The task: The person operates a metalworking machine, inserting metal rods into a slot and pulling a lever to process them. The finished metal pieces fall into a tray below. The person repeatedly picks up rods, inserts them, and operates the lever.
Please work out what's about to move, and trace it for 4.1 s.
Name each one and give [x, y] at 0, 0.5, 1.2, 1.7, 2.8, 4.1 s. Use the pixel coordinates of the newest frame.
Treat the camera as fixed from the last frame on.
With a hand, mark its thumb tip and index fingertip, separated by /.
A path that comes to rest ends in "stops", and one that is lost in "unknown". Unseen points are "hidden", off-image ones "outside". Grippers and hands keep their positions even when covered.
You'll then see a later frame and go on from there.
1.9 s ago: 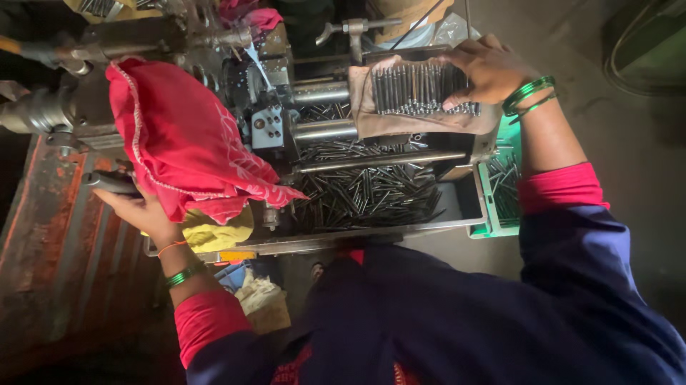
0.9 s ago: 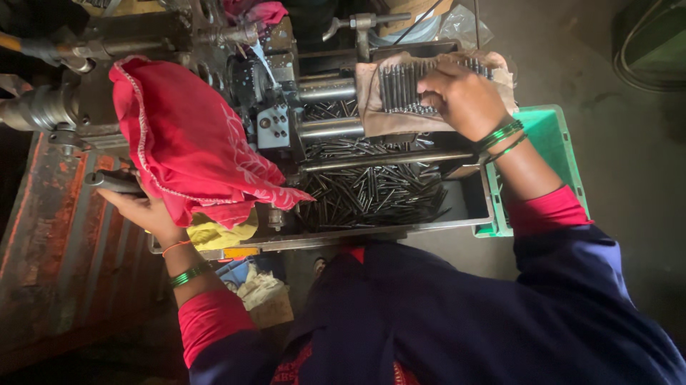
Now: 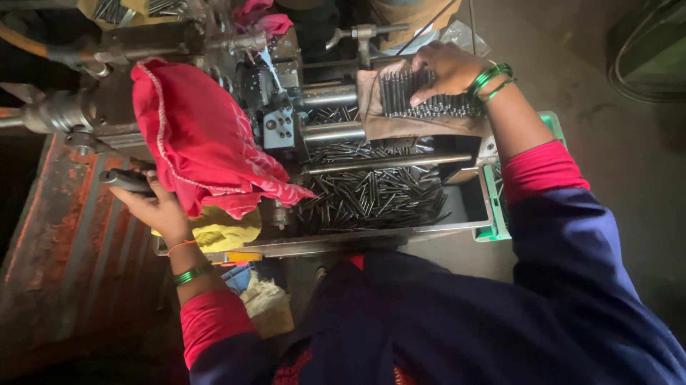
short steel rod: hidden hidden hidden hidden [506, 71] [524, 85]
left hand: [148, 166]/[97, 165] [147, 164]/[97, 163] [149, 165]/[101, 164] [148, 165]/[100, 163] [164, 158]/[106, 162] [168, 155]/[106, 159]
right hand: [407, 109]/[409, 71] [413, 113]/[413, 66] [415, 67]/[425, 53] [400, 109]/[396, 104] [497, 81]/[503, 72] [505, 88]/[509, 83]

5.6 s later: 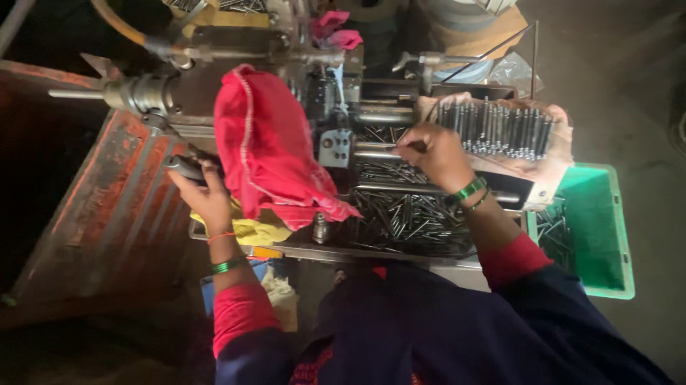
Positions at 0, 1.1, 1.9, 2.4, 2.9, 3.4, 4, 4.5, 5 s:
dark metal lever handle: [188, 169] [152, 179] [156, 176] [158, 177] [161, 178] [165, 179] [173, 178] stops
short steel rod: [403, 140] [303, 118] [328, 122] [317, 118] hidden hidden hidden hidden hidden
left hand: [207, 160]/[170, 152] [171, 175]/[150, 168] [175, 172]/[148, 163] [176, 174]/[160, 169] [179, 174]/[152, 166] [188, 175]/[154, 168] [197, 174]/[163, 165] [191, 174]/[167, 163] [199, 174]/[159, 165]
right hand: [397, 151]/[402, 146] [290, 122]/[292, 117] [349, 108]/[344, 110] [334, 115]/[328, 114] [320, 121]/[311, 106] [341, 125]/[326, 109] [534, 138]/[539, 127] [533, 144]/[547, 130] [544, 139]/[547, 133]

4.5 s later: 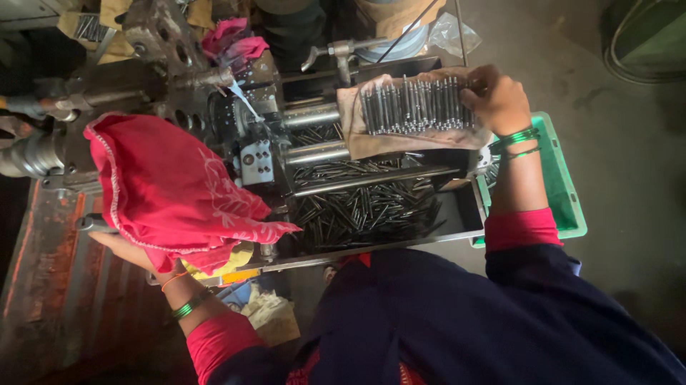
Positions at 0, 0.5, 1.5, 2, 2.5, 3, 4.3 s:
left hand: [111, 213]/[83, 207] [122, 209]/[75, 210] [132, 209]/[71, 219] [112, 215]/[71, 210] [79, 230]/[81, 200] [127, 209]/[69, 214] [122, 211]/[61, 221]
right hand: [464, 95]/[475, 77] [471, 88]/[473, 80] [461, 102]/[462, 93] [487, 96]/[485, 89] [465, 108]/[460, 84] [489, 91]/[496, 81] [449, 134]/[443, 87]

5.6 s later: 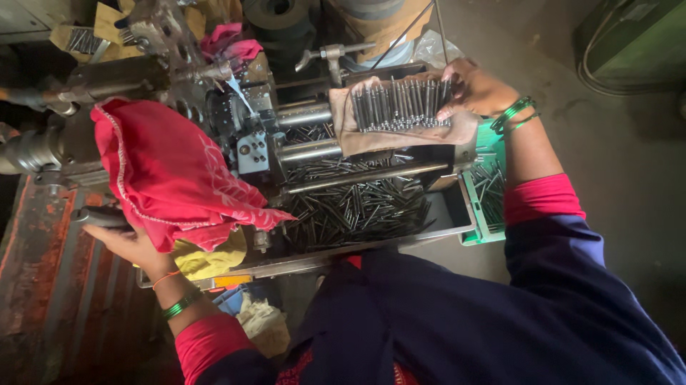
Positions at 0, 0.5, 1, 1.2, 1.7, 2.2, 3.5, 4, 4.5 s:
dark metal lever handle: [102, 217] [97, 216] [94, 215] [91, 216] [83, 217] [73, 216] [56, 223] [61, 223] [65, 222]
short steel rod: [448, 94] [462, 93] [431, 104] [375, 106] [286, 109] [275, 114] [260, 127] [266, 121] [264, 121]
left hand: [129, 198]/[72, 205] [121, 200]/[71, 204] [118, 204]/[72, 204] [114, 204]/[80, 204] [105, 207]/[72, 205] [93, 207]/[62, 205] [78, 217]/[52, 214] [82, 213]/[56, 208] [86, 214]/[64, 209]
right hand: [438, 119]/[440, 80] [468, 87]/[480, 77] [432, 106]/[431, 90] [375, 93]/[369, 94] [283, 105]/[281, 102] [275, 106]/[274, 108] [259, 114]/[261, 112] stops

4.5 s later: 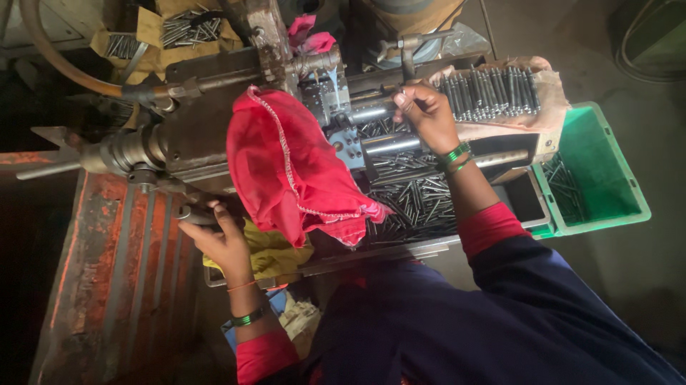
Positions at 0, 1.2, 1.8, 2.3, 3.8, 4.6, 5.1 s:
dark metal lever handle: [198, 216] [198, 207] [201, 204] [202, 204] [208, 209] [242, 204] [254, 202]
left hand: [218, 207]/[195, 203] [217, 198]/[193, 195] [220, 193]/[197, 193] [221, 196]/[186, 192] [229, 198]/[193, 198] [258, 190]/[229, 186] [273, 181]/[227, 184]
right hand: [399, 99]/[395, 100] [337, 107]/[342, 108] [338, 100]/[338, 99] [381, 83]/[379, 86] [384, 107]/[352, 95] [427, 114]/[395, 92] [448, 109]/[410, 87]

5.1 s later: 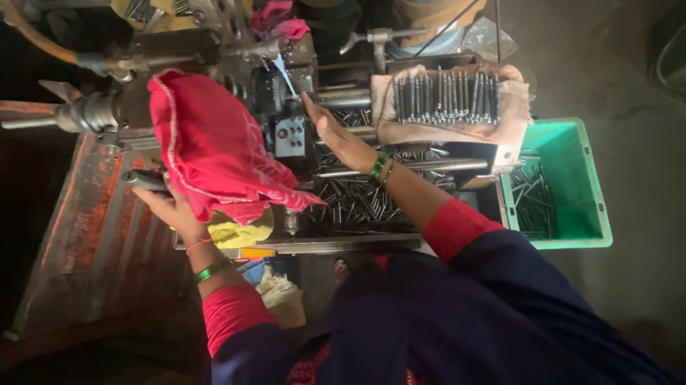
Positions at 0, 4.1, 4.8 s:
handful of steel rods: hidden [541, 172] [557, 167]
right hand: [316, 118]/[301, 91] [524, 174]/[536, 169] [557, 139]/[546, 141]

